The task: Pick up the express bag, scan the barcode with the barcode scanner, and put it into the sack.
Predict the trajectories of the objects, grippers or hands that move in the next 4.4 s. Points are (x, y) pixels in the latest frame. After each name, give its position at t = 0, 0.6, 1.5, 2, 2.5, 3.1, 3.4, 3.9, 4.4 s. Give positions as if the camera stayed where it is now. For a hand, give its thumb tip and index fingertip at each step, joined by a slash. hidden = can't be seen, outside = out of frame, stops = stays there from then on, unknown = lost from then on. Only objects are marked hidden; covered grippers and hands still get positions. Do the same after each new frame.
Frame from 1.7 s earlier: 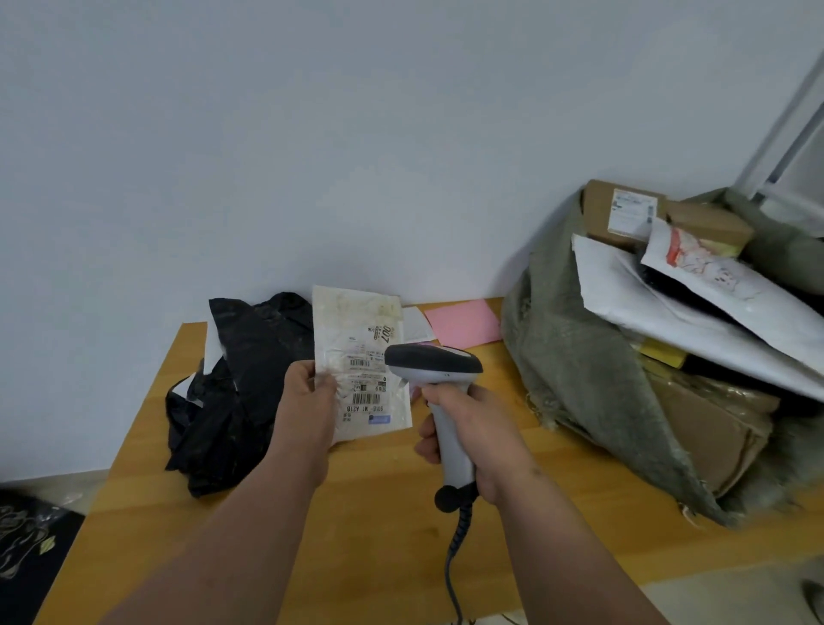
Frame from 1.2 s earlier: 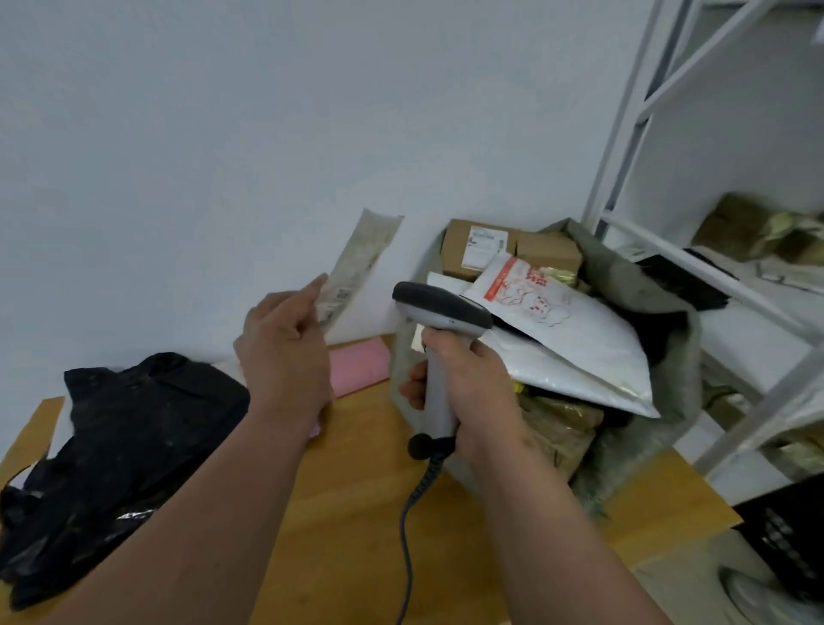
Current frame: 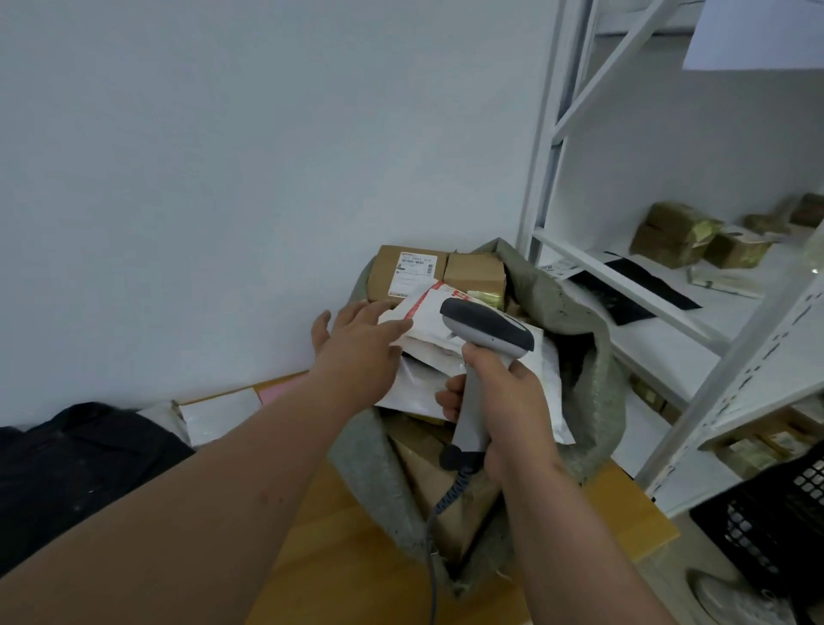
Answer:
gray barcode scanner: (480, 361) (183, 449) (144, 453) (132, 457) (103, 482) (49, 497) (126, 477) (230, 498) (208, 546)
black plastic express bag: (84, 464) (84, 464) (84, 464) (89, 486) (76, 485) (22, 395) (167, 423) (203, 584) (214, 591)
left hand: (396, 338)/(413, 310) (120, 466)/(141, 433) (18, 531)/outside (18, 505)/outside outside outside (64, 503)/(85, 486) (167, 576)/(175, 562) outside/(84, 624)
right hand: (464, 346)/(459, 357) (159, 442)/(160, 465) (121, 453)/(126, 465) (115, 460)/(113, 469) (82, 480)/(87, 492) (31, 490)/(29, 505) (103, 467)/(107, 485) (207, 486)/(214, 501) (185, 544)/(195, 549)

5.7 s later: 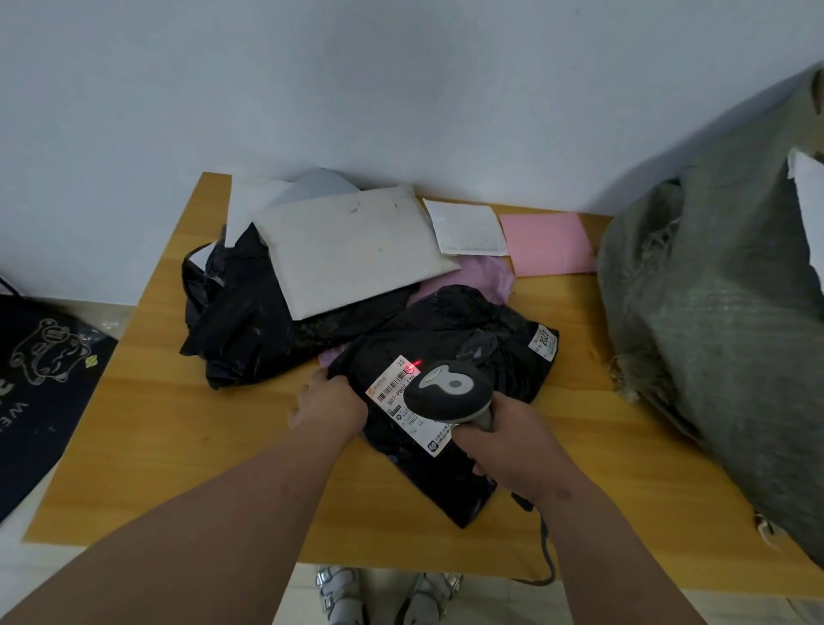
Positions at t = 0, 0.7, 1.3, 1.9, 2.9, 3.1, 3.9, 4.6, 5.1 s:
gray barcode scanner: (453, 399) (456, 395) (475, 385) (539, 363) outside outside outside outside (738, 298)
black plastic express bag: (444, 387) (445, 385) (458, 389) (458, 320) outside outside outside outside outside
left hand: (343, 400)/(347, 382) (334, 381)/(331, 365) (361, 371)/(363, 358) (409, 276)/(420, 288) unknown
right hand: (456, 427)/(462, 428) (457, 420)/(462, 420) (473, 411)/(480, 414) (519, 384)/(525, 388) outside outside outside outside (696, 289)/(689, 311)

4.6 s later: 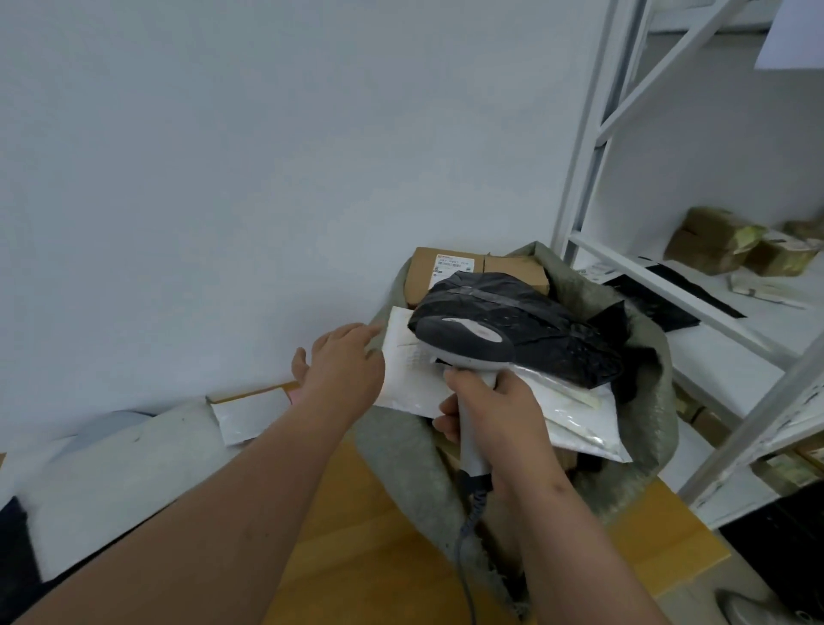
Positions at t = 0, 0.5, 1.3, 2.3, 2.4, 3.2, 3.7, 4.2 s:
gray barcode scanner: (469, 371) (259, 434) (208, 444) (167, 466) (163, 463) (203, 464) (217, 491) (225, 507)
cream padded envelope: (122, 479) (122, 479) (122, 479) (119, 463) (119, 458) (140, 442) (133, 503) (118, 523)
left hand: (370, 345)/(377, 319) (193, 425)/(204, 402) (108, 531)/(93, 513) (100, 517)/(113, 503) (96, 505)/(108, 497) (57, 479)/(77, 469) (53, 516)/(77, 510) (49, 538)/(68, 531)
right hand: (447, 365)/(449, 377) (235, 438)/(239, 452) (189, 454)/(195, 462) (148, 471)/(155, 485) (144, 469)/(149, 483) (180, 468)/(188, 474) (194, 493)/(197, 509) (204, 501)/(201, 521)

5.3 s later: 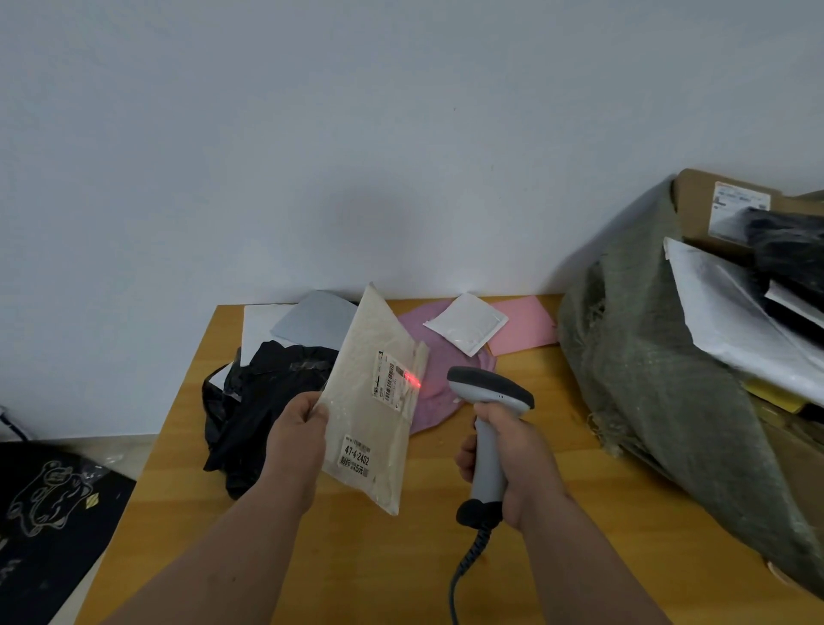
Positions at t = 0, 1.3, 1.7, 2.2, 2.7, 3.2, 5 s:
gray barcode scanner: (489, 420) (794, 343) outside outside outside outside outside
cream padded envelope: (373, 399) (638, 136) outside outside outside outside outside
green woven sack: (695, 380) (695, 380) (695, 380) (695, 380) (695, 380) (695, 380) (626, 399)
left hand: (323, 405)/(338, 402) (539, 211)/(565, 161) (810, 294)/outside outside outside outside (635, 253)/(621, 255)
right hand: (468, 411)/(463, 430) (765, 322)/(745, 335) outside outside outside outside outside

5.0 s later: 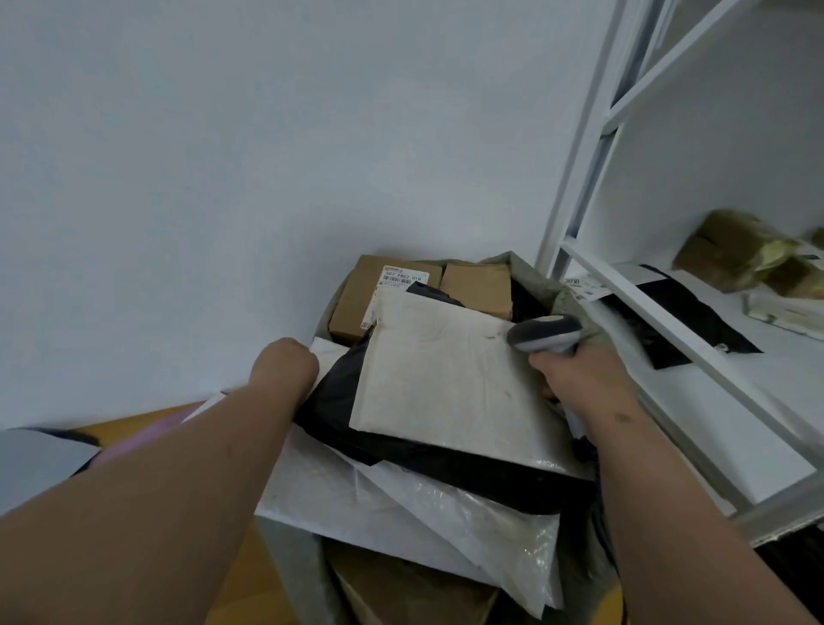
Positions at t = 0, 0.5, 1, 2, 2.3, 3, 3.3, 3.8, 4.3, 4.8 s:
gray barcode scanner: (550, 348) (598, 331) (609, 324) (565, 333) (604, 311) (574, 302) (567, 324) (640, 386) (683, 475) (672, 458)
black plastic express bag: (418, 451) (418, 451) (418, 451) (418, 451) (418, 451) (418, 451) (418, 451) (418, 451) outside outside
cream padded envelope: (457, 383) (457, 383) (457, 383) (457, 383) (457, 383) (457, 383) (457, 383) (521, 535) (521, 475) (501, 431)
green woven sack: (444, 457) (444, 456) (458, 462) (457, 447) (467, 435) (467, 436) (473, 453) (493, 491) (495, 506) (482, 526)
right hand: (529, 351)/(539, 357) (574, 325)/(578, 343) (593, 328)/(602, 351) (541, 327)/(550, 338) (581, 300)/(591, 311) (557, 305)/(562, 323) (551, 331)/(560, 338) (611, 385)/(613, 402) (644, 469)/(655, 497) (656, 478)/(678, 521)

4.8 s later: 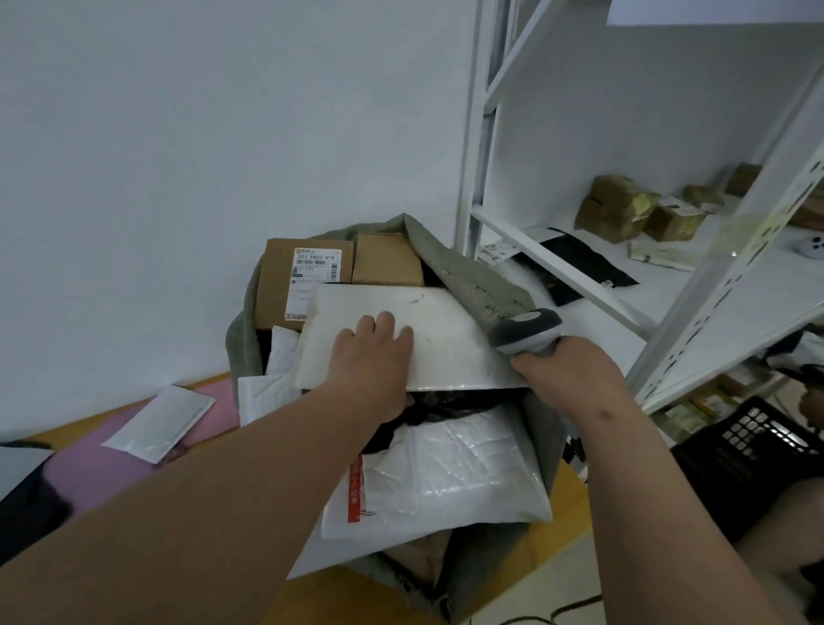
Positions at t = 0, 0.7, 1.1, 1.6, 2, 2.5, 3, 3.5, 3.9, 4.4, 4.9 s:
gray barcode scanner: (528, 335) (511, 391) (521, 410) (519, 387) (490, 389) (468, 343) (484, 356) (483, 417) (483, 384) (472, 355) (506, 315)
black plastic express bag: (431, 406) (343, 394) stops
cream padded envelope: (406, 338) (394, 323) (405, 327) (396, 301) stops
green woven sack: (399, 412) (401, 407) (393, 412) (399, 417) (391, 423) (377, 422) (379, 419) (392, 409) (392, 405) (407, 402) (410, 407)
left hand: (413, 393)/(406, 327) (451, 433)/(433, 377) (459, 418)/(441, 380) (446, 450)/(437, 371) (441, 421)/(436, 361) (464, 434)/(462, 395) (436, 392)/(440, 400) (427, 357)/(447, 355) (443, 382)/(449, 361) (444, 408)/(416, 368) (360, 383)/(363, 388)
right hand: (520, 353)/(534, 377) (500, 415)/(505, 411) (506, 425)/(515, 428) (505, 401)/(510, 415) (475, 402)/(480, 414) (458, 360)/(469, 386) (464, 366)/(477, 372) (460, 418)/(469, 398) (459, 376)/(462, 374) (459, 347)/(460, 343) (487, 300)/(494, 318)

